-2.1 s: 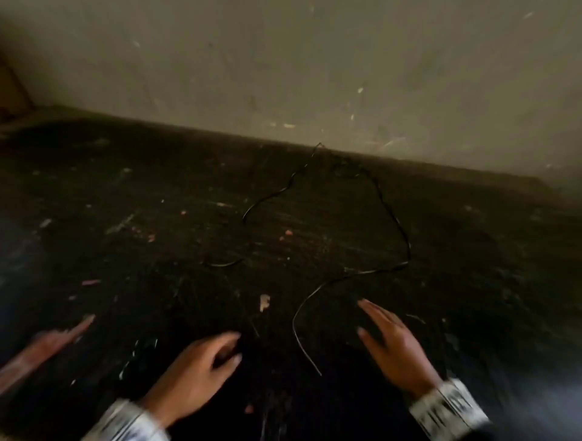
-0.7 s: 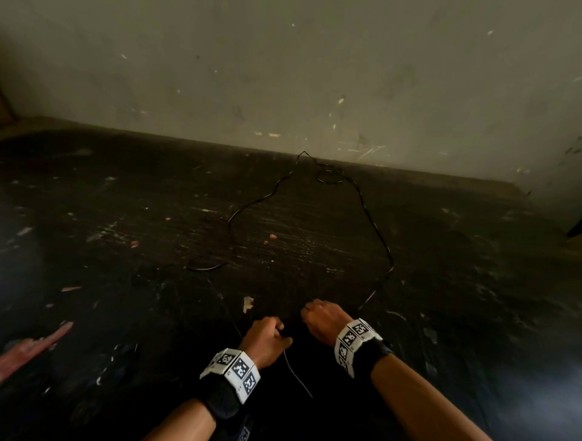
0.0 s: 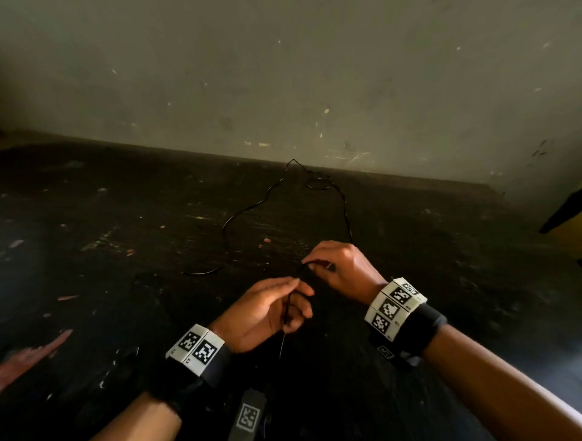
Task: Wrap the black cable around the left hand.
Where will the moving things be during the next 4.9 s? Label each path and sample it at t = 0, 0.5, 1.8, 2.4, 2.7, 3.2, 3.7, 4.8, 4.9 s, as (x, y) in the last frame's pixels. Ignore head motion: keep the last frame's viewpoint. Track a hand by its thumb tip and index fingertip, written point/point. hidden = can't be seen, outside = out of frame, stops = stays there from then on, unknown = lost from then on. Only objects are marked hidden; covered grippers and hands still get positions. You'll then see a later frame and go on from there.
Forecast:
black cable: (318, 195) (323, 199) (309, 232) (286, 234) (265, 236) (277, 276) (272, 262) (276, 265) (282, 270)
left hand: (298, 280)/(313, 292) (312, 283)/(333, 299) (286, 284)/(308, 277) (283, 226)/(308, 210) (263, 203)/(270, 190) (283, 275)/(296, 259) (271, 235)/(300, 220) (288, 237)/(299, 217) (292, 245)/(307, 229)
right hand: (311, 265)/(301, 260) (318, 251)/(308, 244) (324, 210)/(323, 209) (304, 275)/(296, 279) (267, 322)/(259, 315) (310, 266)/(317, 264) (310, 226)/(322, 240) (315, 251)/(319, 251) (324, 224)/(330, 223)

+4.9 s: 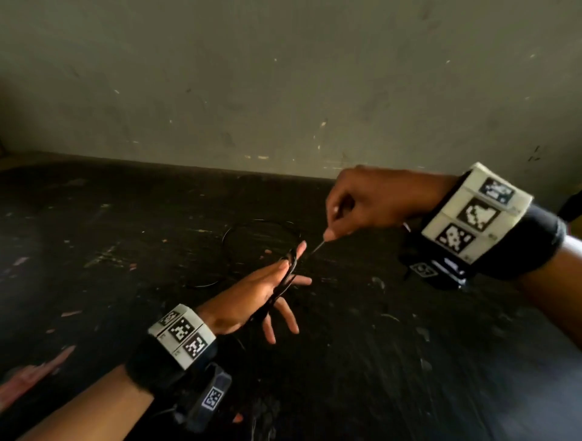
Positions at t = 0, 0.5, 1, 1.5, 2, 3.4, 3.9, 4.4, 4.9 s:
black cable: (282, 280) (274, 248) (269, 233) (284, 295) (273, 247) (261, 227) (271, 228) (300, 274) (290, 191)
left hand: (291, 255)/(305, 239) (276, 211)/(303, 191) (264, 196)/(271, 178) (297, 266)/(312, 246) (272, 203)/(299, 183) (257, 182)/(286, 162) (273, 194)/(282, 174) (320, 240)/(336, 218) (291, 147)/(314, 129)
right hand: (321, 234)/(327, 232) (308, 231)/(309, 245) (270, 295)/(269, 293) (317, 219)/(334, 216) (301, 234)/(297, 249) (294, 220)/(290, 242) (283, 272)/(285, 279) (346, 185)/(355, 186) (309, 228)/(298, 244)

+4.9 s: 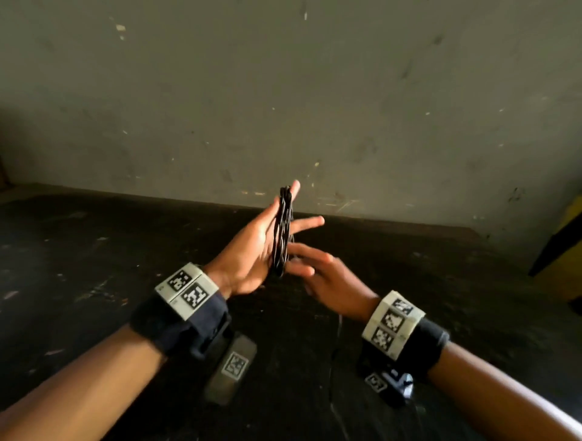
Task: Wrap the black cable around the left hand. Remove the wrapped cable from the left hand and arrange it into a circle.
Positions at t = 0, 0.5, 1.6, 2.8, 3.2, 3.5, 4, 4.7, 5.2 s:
black cable: (282, 233) (272, 248) (281, 231) (273, 291) (258, 244) (259, 261) (271, 302) (202, 364) (105, 420)
left hand: (283, 195)/(303, 179) (274, 217)/(283, 202) (283, 192)/(303, 180) (279, 257)/(303, 237) (255, 207)/(282, 195) (256, 226)/(271, 211) (276, 271)/(297, 299) (208, 324)/(207, 340) (105, 383)/(102, 407)
right hand: (300, 266)/(289, 282) (276, 301)/(276, 312) (287, 274)/(277, 273) (301, 222)/(314, 224) (277, 275)/(272, 285) (261, 319)/(262, 324) (268, 312)/(271, 272) (204, 344)/(224, 345) (88, 412)/(123, 406)

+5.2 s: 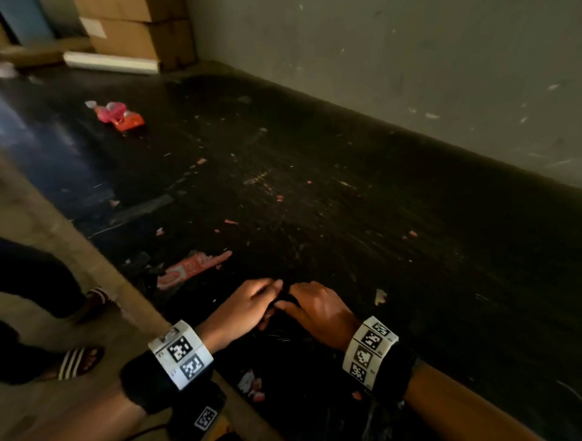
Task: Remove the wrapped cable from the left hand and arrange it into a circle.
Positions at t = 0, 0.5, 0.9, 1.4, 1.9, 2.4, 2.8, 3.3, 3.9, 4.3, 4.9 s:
black cable: (282, 314) (222, 281) (226, 288) (318, 299) (424, 329) (459, 308) (457, 292) (470, 300) (471, 329) (458, 323) (377, 285)
small black tie strap: hidden hidden hidden (336, 275) (479, 288) (575, 295) (483, 276) (492, 264) (494, 293) (481, 288) hidden
left hand: (284, 282)/(282, 303) (223, 248)/(220, 266) (232, 259)/(226, 265) (330, 271)/(317, 283) (435, 284)/(434, 299) (464, 260)/(457, 276) (470, 244)/(458, 241) (495, 255)/(483, 280) (488, 279)/(489, 306) (472, 290)/(475, 305) (368, 252)/(371, 262)
right hand: (276, 305)/(289, 303) (268, 276)/(269, 283) (270, 291)/(271, 293) (333, 275)/(327, 276) (461, 294)/(457, 276) (551, 302)/(548, 290) (477, 301)/(470, 294) (491, 300)/(481, 291) (484, 299)/(489, 294) (473, 293)/(477, 274) (418, 290)/(415, 277)

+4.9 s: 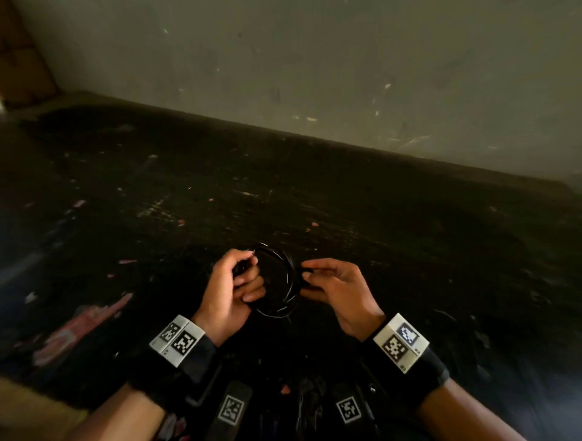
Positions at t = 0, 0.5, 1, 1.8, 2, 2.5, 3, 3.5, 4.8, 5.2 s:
black cable: (268, 280) (122, 317) (96, 337) (266, 340) (293, 348) (337, 331) (331, 306) (325, 308) (336, 308) (334, 306)
small black tie strap: hidden hidden (164, 342) (290, 313) (325, 318) (365, 273) (371, 265) (348, 268) stops
left hand: (253, 252)/(257, 261) (91, 294)/(114, 298) (72, 298)/(80, 310) (282, 296)/(277, 315) (311, 307)/(306, 324) (342, 280)/(352, 289) (340, 256)/(342, 270) (330, 252)/(337, 259) (341, 268)/(340, 287) (340, 268)/(347, 284)
right hand: (307, 273)/(302, 262) (175, 305)/(171, 300) (176, 343)/(180, 343) (284, 312)/(277, 311) (314, 318)/(315, 323) (368, 277)/(365, 270) (365, 272)/(359, 262) (341, 294)/(338, 287) (344, 289)/(335, 279) (347, 273)/(348, 264)

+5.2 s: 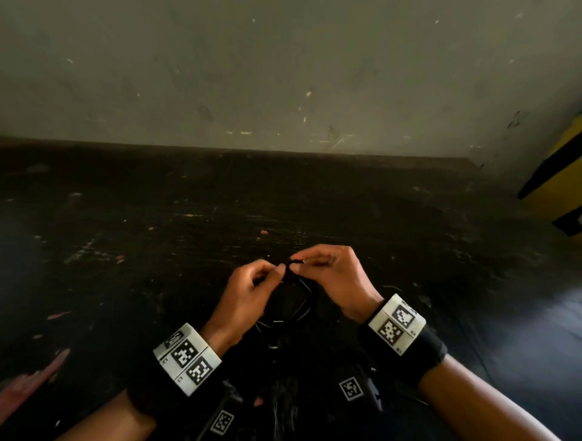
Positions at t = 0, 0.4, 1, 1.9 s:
black cable: (284, 302) (288, 310) (292, 288) (286, 330)
small black tie strap: (292, 266) (293, 271) (320, 275) hidden
left hand: (283, 264)/(292, 278) (288, 275)/(280, 289) (277, 293)/(272, 290) (256, 327)/(248, 323)
right hand: (290, 268)/(290, 259) (293, 275)/(291, 261) (318, 272)/(317, 270) (312, 332)/(319, 333)

